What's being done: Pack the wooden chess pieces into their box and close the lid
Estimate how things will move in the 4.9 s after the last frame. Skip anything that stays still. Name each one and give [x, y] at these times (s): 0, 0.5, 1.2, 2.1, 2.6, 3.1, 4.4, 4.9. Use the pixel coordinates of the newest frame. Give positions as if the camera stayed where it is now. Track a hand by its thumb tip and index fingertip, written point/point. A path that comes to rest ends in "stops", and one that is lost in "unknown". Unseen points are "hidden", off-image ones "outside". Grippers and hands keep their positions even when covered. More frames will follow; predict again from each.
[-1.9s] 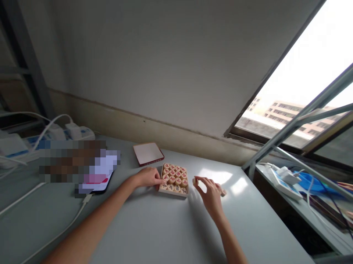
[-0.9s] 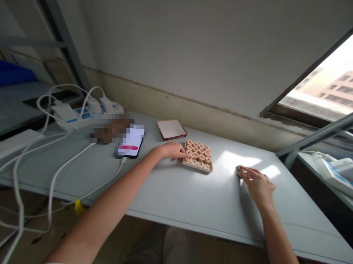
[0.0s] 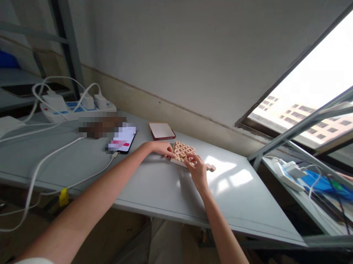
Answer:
red-edged box lid: [162, 131] [162, 131] [162, 131] [164, 131] [177, 116] [189, 161] [187, 154] [207, 109]
round wooden chess piece: [208, 167] [208, 166] [192, 160] stops
round wooden chess piece: [213, 169] [213, 169] [213, 169] [194, 161] [196, 164] stops
left hand: [178, 157]/[170, 160] [177, 153]/[170, 158] [175, 153]/[171, 158] [166, 139]/[167, 129] [175, 121]/[176, 123] [185, 149]/[176, 135] [184, 145]/[177, 138] [203, 127]/[221, 114]
right hand: [186, 158]/[186, 155] [207, 163]/[206, 159] [193, 161]/[190, 157] [195, 164]/[194, 160] [203, 162]/[201, 158] [197, 152]/[198, 146] [197, 145]/[198, 140] [224, 142]/[231, 132]

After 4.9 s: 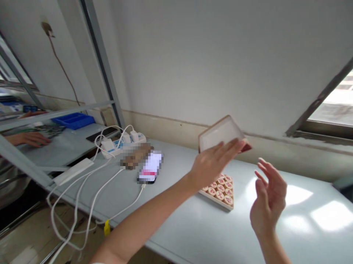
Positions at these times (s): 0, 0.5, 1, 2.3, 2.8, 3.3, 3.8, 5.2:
red-edged box lid: [223, 137] [184, 152] stops
round wooden chess piece: [228, 200] [228, 200] [228, 200] [228, 200] [228, 200] [228, 200] [228, 200] [249, 198]
round wooden chess piece: hidden hidden hidden [241, 178] [258, 178] stops
round wooden chess piece: hidden hidden hidden hidden [230, 185] [246, 182] hidden [265, 187]
round wooden chess piece: hidden hidden hidden hidden hidden hidden [230, 190] [267, 194]
left hand: [224, 159]/[244, 143] [198, 160]/[199, 153] [201, 164]/[205, 160] [204, 169]/[208, 168] stops

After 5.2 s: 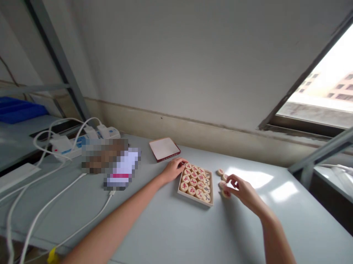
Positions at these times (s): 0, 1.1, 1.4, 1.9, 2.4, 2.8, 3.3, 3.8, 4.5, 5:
round wooden chess piece: [227, 192] [241, 193] stops
round wooden chess piece: hidden hidden hidden hidden hidden [206, 180] [224, 177] hidden hidden hidden
right hand: [224, 184]/[226, 185] [210, 175]/[203, 165] [203, 174]/[199, 171] [211, 175]/[210, 171] [227, 173]/[223, 171] [205, 181]/[202, 176] [224, 177]/[224, 173] [230, 176]/[226, 172] [210, 186]/[210, 182] [206, 186]/[205, 180]

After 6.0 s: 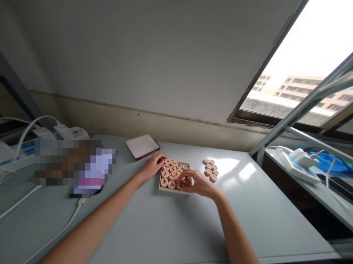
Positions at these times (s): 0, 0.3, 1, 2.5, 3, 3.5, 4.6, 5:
round wooden chess piece: [180, 185] [201, 176] hidden hidden hidden hidden hidden hidden
round wooden chess piece: hidden hidden hidden [185, 167] [193, 170] hidden hidden hidden
right hand: [183, 188]/[178, 184] [200, 177]/[198, 176] [176, 167]/[171, 163] [187, 171]/[182, 166] [194, 174]/[193, 169] [177, 187]/[171, 179] [172, 167]/[166, 160] [171, 165]/[168, 162]

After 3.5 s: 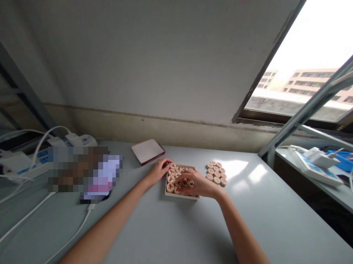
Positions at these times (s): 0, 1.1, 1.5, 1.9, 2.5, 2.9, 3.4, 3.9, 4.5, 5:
round wooden chess piece: hidden hidden [174, 169] [184, 167] hidden hidden hidden hidden hidden hidden
round wooden chess piece: hidden hidden hidden hidden hidden [167, 174] [202, 175] stops
round wooden chess piece: hidden hidden hidden hidden hidden hidden [165, 182] [166, 183] [195, 177] [191, 175]
right hand: [183, 192]/[177, 183] [177, 171]/[170, 164] [176, 169]/[173, 166] [182, 167]/[181, 166] [176, 173]/[169, 167] [169, 178]/[166, 171] [201, 172]/[199, 165] [168, 186]/[159, 182] [196, 176]/[193, 174] [163, 191]/[158, 186]

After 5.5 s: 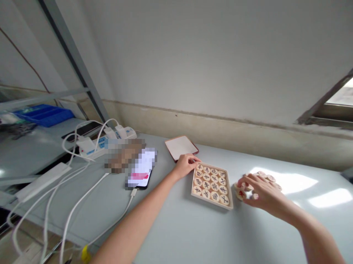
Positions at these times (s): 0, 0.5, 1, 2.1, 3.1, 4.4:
square chess box: [212, 186] [214, 190] [210, 189] [197, 183] [196, 184] [197, 190]
round wooden chess piece: hidden hidden [223, 176] [230, 171] hidden hidden
left hand: [198, 163]/[202, 163] [200, 165]/[202, 166] [193, 167]/[194, 168] [186, 162]/[190, 161] [187, 161]/[191, 162] [189, 166]/[190, 166]
right hand: [244, 194]/[241, 188] [206, 180]/[198, 171] [223, 178]/[219, 172] [234, 167]/[234, 168] [241, 171]/[234, 165] [237, 179]/[236, 179]

